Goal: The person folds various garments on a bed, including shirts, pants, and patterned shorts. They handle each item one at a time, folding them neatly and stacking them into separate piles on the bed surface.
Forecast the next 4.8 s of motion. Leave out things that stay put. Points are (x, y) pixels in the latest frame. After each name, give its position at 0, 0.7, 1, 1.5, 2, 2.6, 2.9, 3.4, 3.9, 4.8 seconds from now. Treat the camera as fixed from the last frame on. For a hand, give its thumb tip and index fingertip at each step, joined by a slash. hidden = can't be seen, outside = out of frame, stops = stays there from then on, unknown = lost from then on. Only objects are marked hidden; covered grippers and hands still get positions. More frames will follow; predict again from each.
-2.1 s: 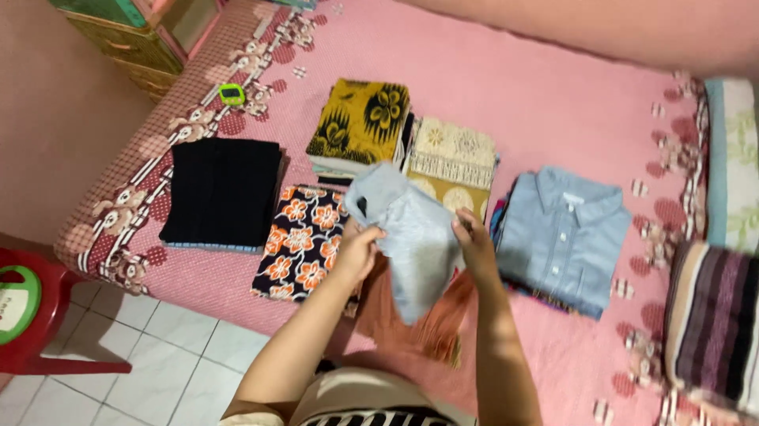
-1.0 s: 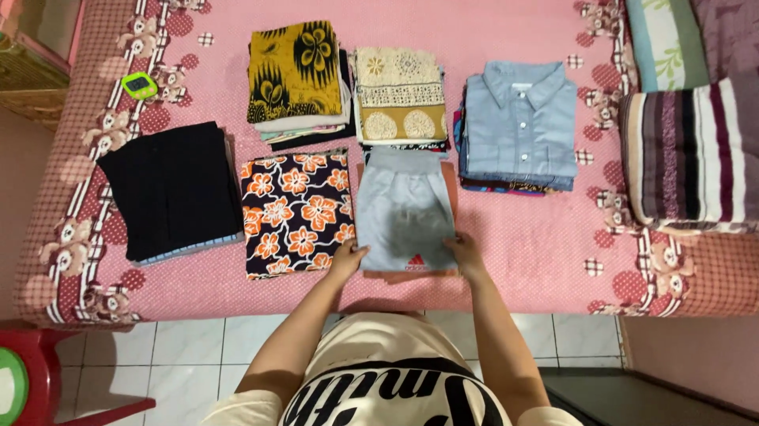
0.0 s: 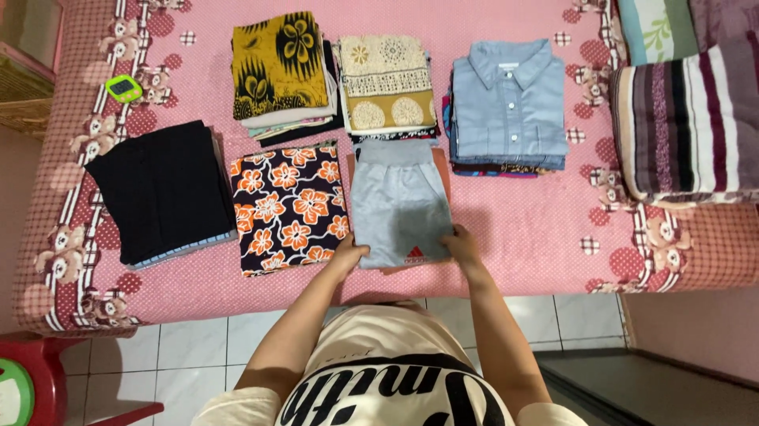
light grey Adidas shorts: (400, 207) (407, 208) (413, 198) stops
yellow and black patterned garment: (279, 66) (279, 66) (279, 66) (279, 66) (279, 66) (291, 72) (283, 66) (278, 131) (280, 176) (292, 194)
left hand: (371, 252)/(365, 238) (385, 256)/(373, 247) (383, 248)/(362, 224) (371, 218)/(357, 190) (299, 164)/(285, 143) (266, 120)/(268, 130) (262, 118)/(260, 123) (271, 171)/(247, 146) (260, 217)/(247, 173) (278, 257)/(258, 245)
right hand: (438, 240)/(446, 227) (429, 213)/(441, 189) (410, 205)/(416, 183) (394, 188)/(398, 170) (339, 143)/(344, 123) (346, 111)/(359, 120) (334, 106)/(341, 110) (322, 151)/(326, 116) (337, 197)/(329, 164) (342, 241)/(340, 217)

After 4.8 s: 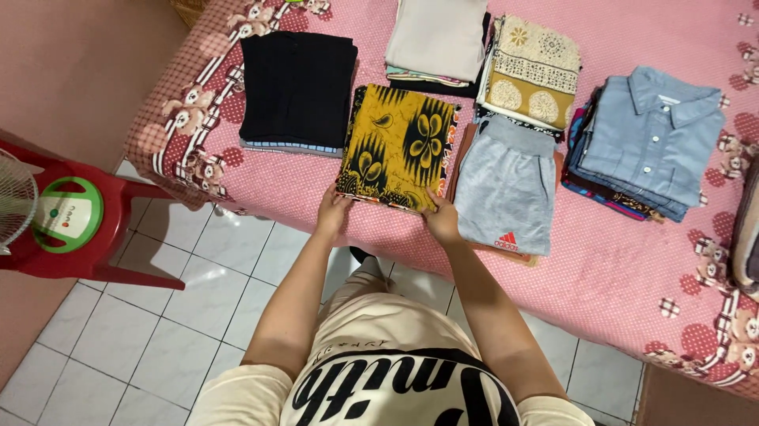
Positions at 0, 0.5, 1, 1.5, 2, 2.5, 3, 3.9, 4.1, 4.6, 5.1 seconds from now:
left hand: (352, 203)/(335, 185) (389, 230)/(381, 197) (418, 266)/(408, 227) (411, 268)/(406, 226) (398, 267)/(392, 223) (384, 271)/(383, 226) (387, 246)/(384, 202) (469, 172)/(461, 138) (480, 160)/(472, 128) (485, 120)/(494, 94) (476, 114)/(481, 99)
right hand: (417, 212)/(424, 190) (423, 235)/(438, 215) (437, 259)/(456, 233) (426, 264)/(454, 237) (409, 271)/(437, 244) (412, 273)/(445, 252) (416, 248)/(447, 226) (503, 165)/(526, 145) (512, 155)/(534, 136) (532, 144)/(547, 116) (544, 133)/(552, 117)

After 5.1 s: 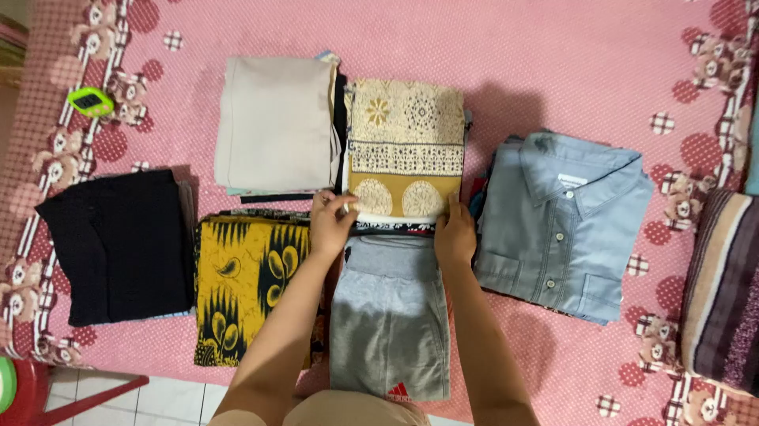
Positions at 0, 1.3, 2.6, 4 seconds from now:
cream and mustard patterned garment: (404, 153) (356, 302) (262, 300) (245, 314)
left hand: (358, 216)/(357, 202) (299, 321)/(309, 280) (232, 337)/(218, 315) (227, 288)/(218, 267)
right hand: (444, 220)/(450, 197) (408, 314)/(405, 270) (308, 348)/(315, 335) (291, 287)/(296, 277)

